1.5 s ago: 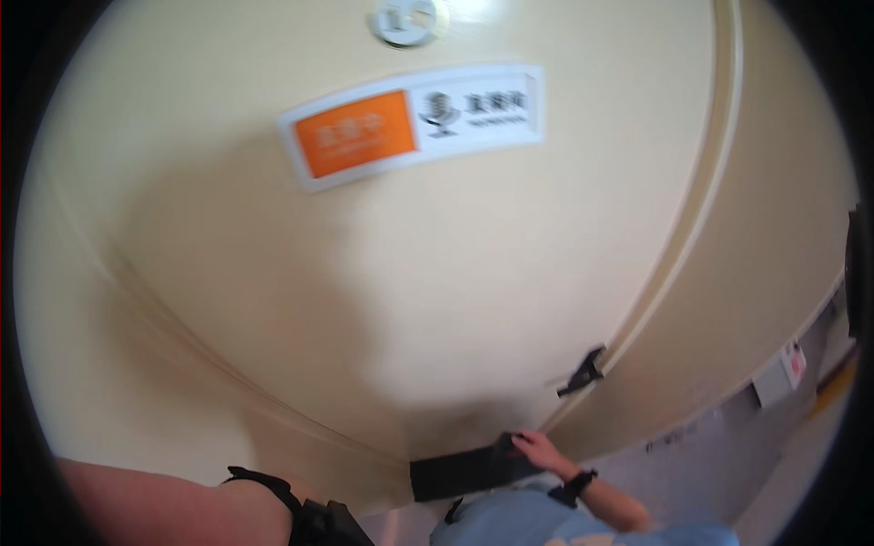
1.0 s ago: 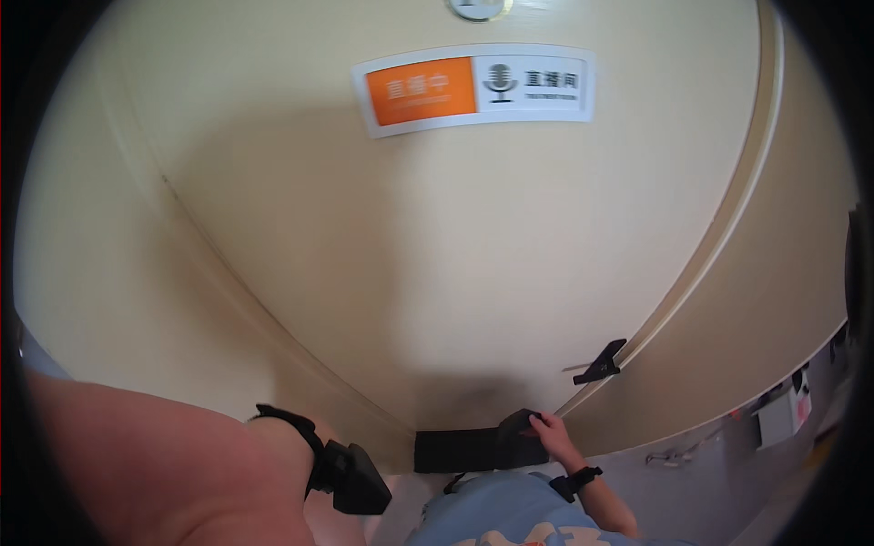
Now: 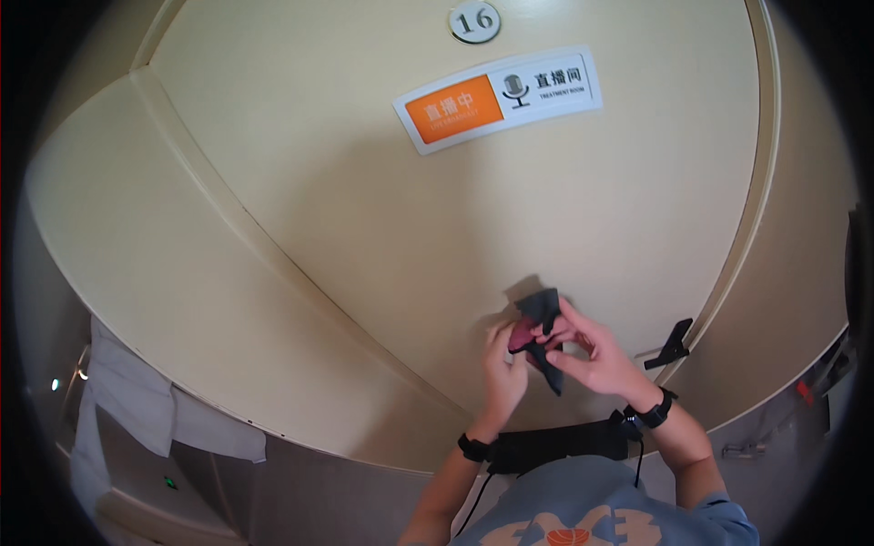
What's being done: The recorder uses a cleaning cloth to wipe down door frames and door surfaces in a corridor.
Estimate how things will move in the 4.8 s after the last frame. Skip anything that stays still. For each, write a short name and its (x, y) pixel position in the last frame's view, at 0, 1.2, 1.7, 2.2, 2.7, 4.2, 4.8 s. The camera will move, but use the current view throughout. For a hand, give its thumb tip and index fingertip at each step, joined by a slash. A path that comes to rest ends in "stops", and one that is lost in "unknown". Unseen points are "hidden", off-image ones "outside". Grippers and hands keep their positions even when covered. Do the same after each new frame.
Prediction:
grey and pink cleaning cloth: (538, 337) (572, 226) (639, 65) (635, 241) (683, 107) (617, 144) (627, 154)
left hand: (517, 346)/(511, 320) (537, 283)/(534, 229) (309, 79)/(266, 44) (304, 77)/(265, 47) (306, 81)/(269, 48) (510, 100)/(407, 40) (503, 102)/(424, 42)
right hand: (552, 356)/(552, 296) (568, 229)/(618, 170) (613, 19)/outside (598, 252)/(603, 203) (669, 90)/(673, 23) (573, 138)/(576, 71) (591, 147)/(596, 86)

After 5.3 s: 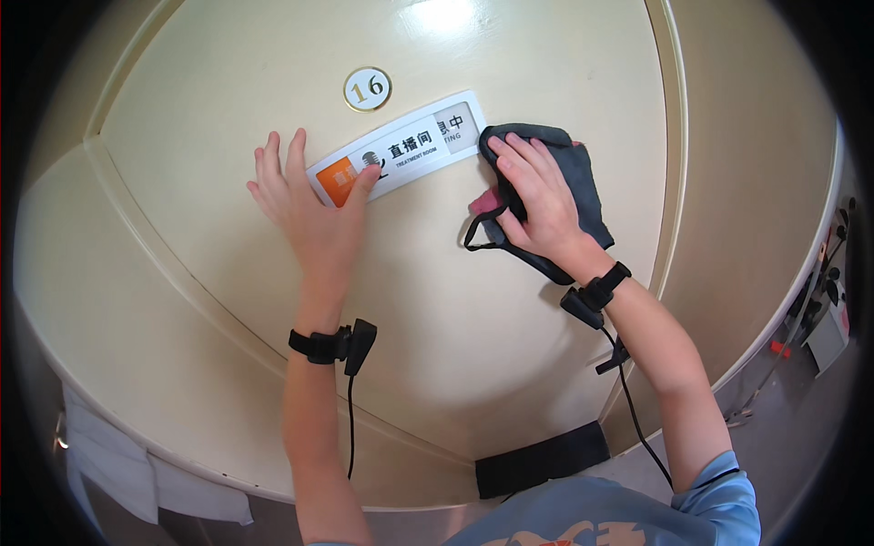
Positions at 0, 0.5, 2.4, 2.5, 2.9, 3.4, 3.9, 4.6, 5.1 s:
grey and pink cleaning cloth: (544, 198) (543, 204) (514, 193) (502, 194) (504, 240) (615, 181) (503, 135) (432, 135) (507, 126)
white sliding sign panel with microphone icon: (399, 153) (393, 164) (379, 174) stops
left hand: (375, 169)/(309, 132) (444, 181)/(448, 148) (290, 158)/(244, 113) (294, 155)/(246, 109) (280, 168)/(236, 127) (283, 167)/(236, 127) (286, 169)/(235, 126) (282, 172)/(235, 131) (261, 179)/(218, 141)
right hand: (503, 198)/(497, 155) (499, 208)/(494, 157) (465, 207)/(454, 141) (457, 210)/(439, 146) (470, 257)/(449, 211) (583, 168)/(597, 107) (431, 140)/(421, 72) (373, 161)/(333, 108) (458, 153)/(441, 84)

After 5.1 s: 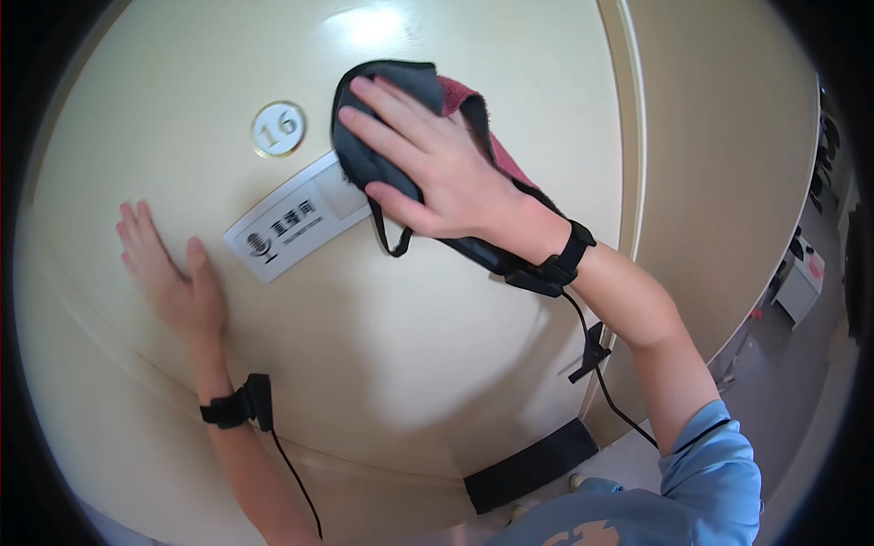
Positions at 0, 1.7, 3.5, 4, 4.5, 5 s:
grey and pink cleaning cloth: (430, 150) (587, 357) (568, 371) (579, 365) (580, 372) (602, 241)
right hand: (380, 186)/(354, 113) (596, 354)/(598, 343) (573, 356)/(573, 353) (586, 344)/(585, 345) (587, 352)/(588, 351) (587, 249)/(594, 231)

